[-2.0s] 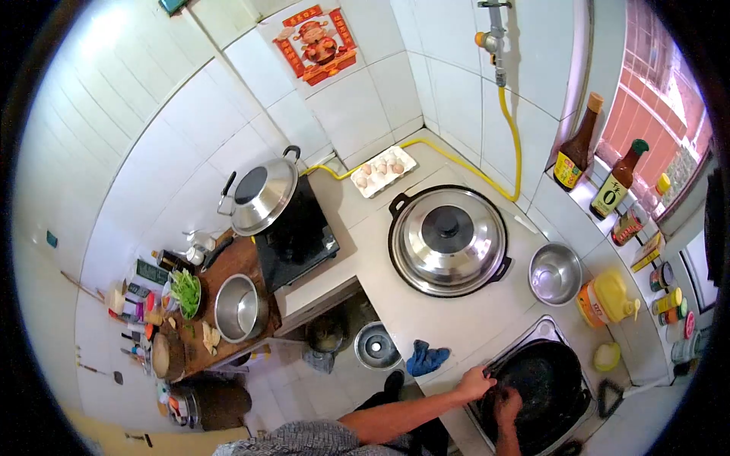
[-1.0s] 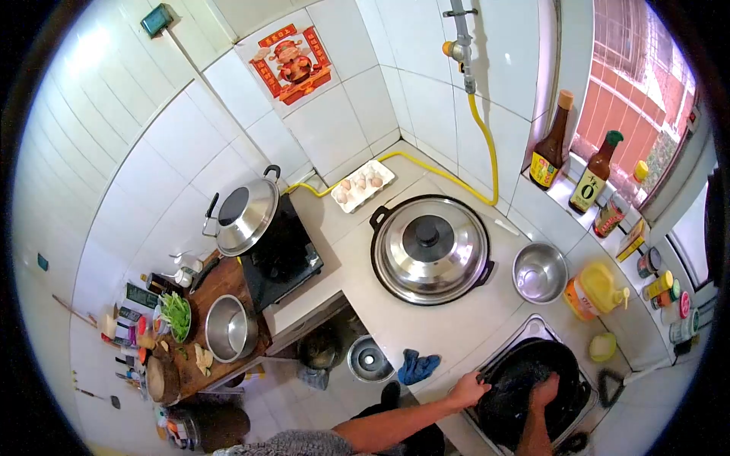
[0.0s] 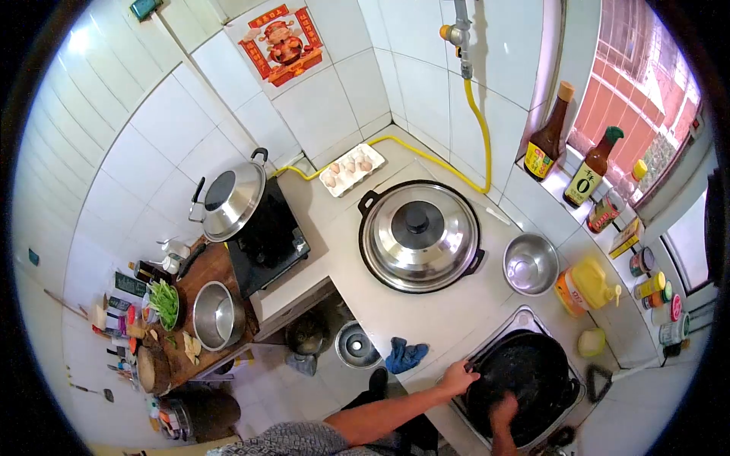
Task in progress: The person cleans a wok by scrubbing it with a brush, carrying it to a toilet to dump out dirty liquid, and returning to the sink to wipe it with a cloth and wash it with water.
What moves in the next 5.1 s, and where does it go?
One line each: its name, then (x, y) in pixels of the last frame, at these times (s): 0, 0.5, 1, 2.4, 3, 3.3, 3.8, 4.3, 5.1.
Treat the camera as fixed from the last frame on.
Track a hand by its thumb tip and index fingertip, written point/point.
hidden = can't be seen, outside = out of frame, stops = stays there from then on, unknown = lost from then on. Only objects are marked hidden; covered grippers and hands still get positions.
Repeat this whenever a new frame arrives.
steel wool scrubber: (500, 400) (495, 377) (514, 367) (497, 391) (491, 376) (522, 360) (533, 370) (535, 380) (534, 375)
right hand: (500, 393)/(505, 385) (499, 378)/(504, 373) (516, 368)/(520, 363) (494, 392)/(497, 382) (486, 384)/(499, 371) (521, 370)/(525, 361) (530, 378)/(534, 371) stops

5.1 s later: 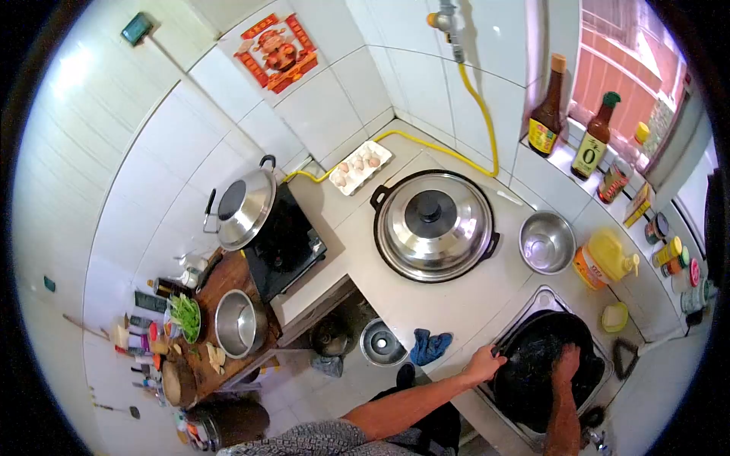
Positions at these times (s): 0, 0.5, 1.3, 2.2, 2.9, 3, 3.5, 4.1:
steel wool scrubber: (560, 357) (558, 359) (525, 348) (536, 340) (526, 363) (513, 370) (554, 350) (526, 382)
right hand: (558, 360)/(561, 355) (558, 359)/(559, 354) (528, 355)/(533, 349) (527, 347)/(532, 343) (525, 362)/(528, 357) (517, 370)/(520, 365) (552, 356)/(557, 350) (529, 376)/(534, 371)

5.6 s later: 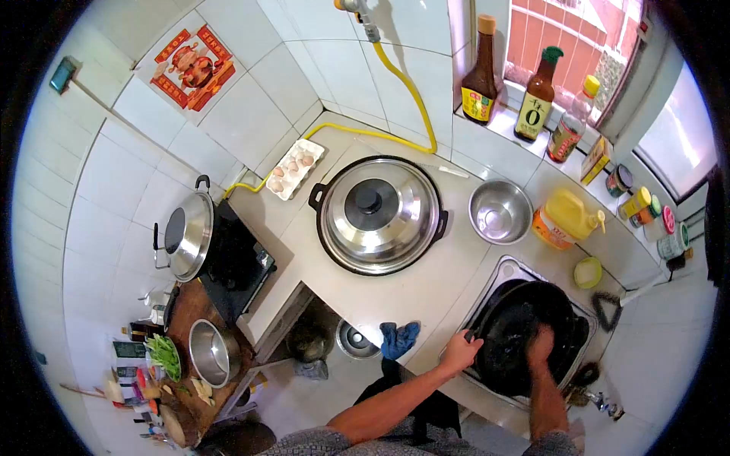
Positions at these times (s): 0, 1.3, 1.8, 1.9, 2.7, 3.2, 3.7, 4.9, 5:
steel wool scrubber: (534, 334) (528, 355) (543, 320) (536, 341) (527, 356) (518, 354) (512, 351) (524, 314) (541, 328)
right hand: (532, 338)/(533, 331) (535, 345)/(539, 337) (542, 320)/(545, 315) (536, 335)/(540, 330) (531, 343)/(534, 337) (516, 354)/(515, 355) (512, 352)/(521, 337) (520, 315)/(524, 309) (535, 327)/(540, 321)

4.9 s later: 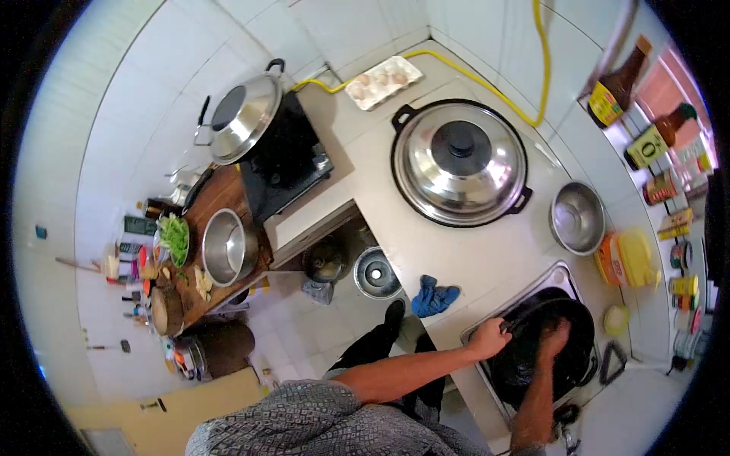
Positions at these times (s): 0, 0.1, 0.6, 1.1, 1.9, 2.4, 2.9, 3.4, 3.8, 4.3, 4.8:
black two-handled wok: (542, 351) (543, 352) (543, 350) (545, 352) (548, 348) (549, 350) (545, 355) (544, 356) (541, 359) (551, 357) (554, 360)
steel wool scrubber: (550, 327) (556, 348) (567, 342) (511, 353) (531, 369) (524, 318) (551, 299) (546, 302) (593, 322) (587, 313) (551, 307)
left hand: (509, 335)/(503, 332) (510, 337)/(503, 334) (511, 336)/(503, 333) (515, 334)/(506, 332) (512, 316)/(504, 336) (509, 316)/(498, 333) (513, 323)/(503, 333) (516, 325)/(504, 332) (519, 324)/(506, 334) stops
right hand: (546, 326)/(552, 322) (552, 344)/(558, 340) (566, 334)/(573, 335) (507, 353)/(510, 342) (526, 371)/(534, 364) (523, 329)/(526, 317) (551, 309)/(555, 298) (552, 311)/(554, 301) (592, 323)/(596, 317) (584, 318)/(590, 311) (547, 320)/(551, 307)

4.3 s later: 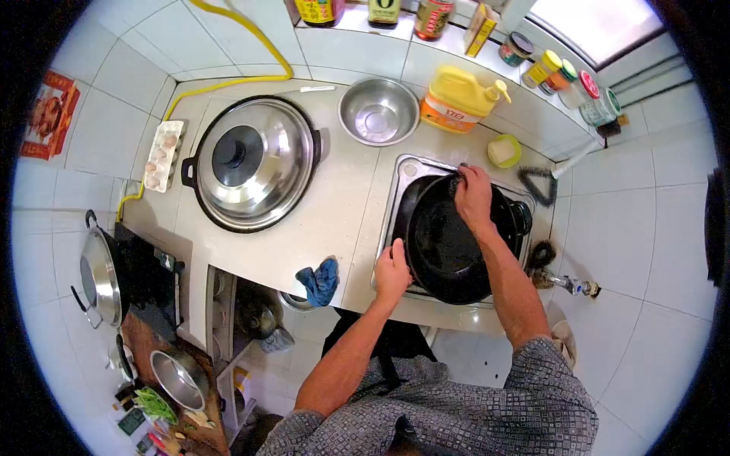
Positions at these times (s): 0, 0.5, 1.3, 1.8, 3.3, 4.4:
steel wool scrubber: (462, 174) (414, 203) (514, 210) (523, 248) (448, 309) (477, 254)
left hand: (399, 240)/(407, 260) (397, 239)/(402, 262) (399, 240)/(402, 251) stops
right hand: (464, 180)/(464, 170) (422, 216)/(415, 203) (513, 207)/(516, 198) (523, 249)/(528, 243) (448, 304)/(450, 297) (479, 251)/(483, 240)

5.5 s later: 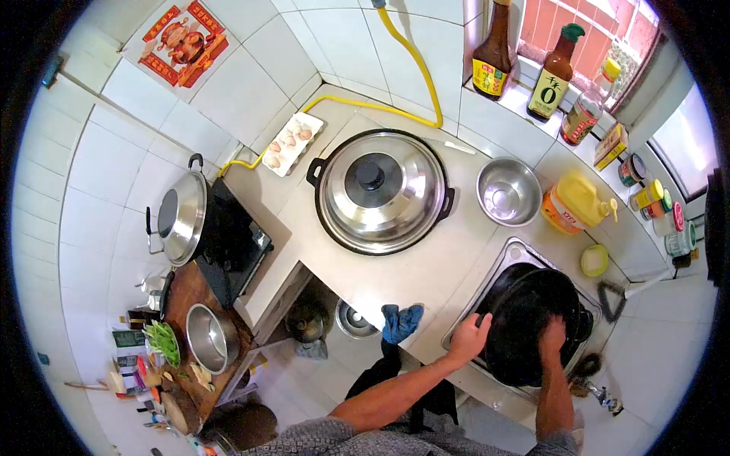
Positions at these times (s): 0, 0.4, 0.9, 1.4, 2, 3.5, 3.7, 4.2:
steel wool scrubber: (549, 323) (544, 294) (540, 304) (549, 315) (544, 322) (529, 294) (539, 340) (529, 345)
right hand: (540, 329)/(546, 319) (539, 302)/(546, 292) (536, 309)/(543, 302) (542, 318)/(546, 313) (541, 324)/(549, 317) (530, 306)/(532, 298) (528, 342)/(531, 336) (522, 348)/(524, 343)

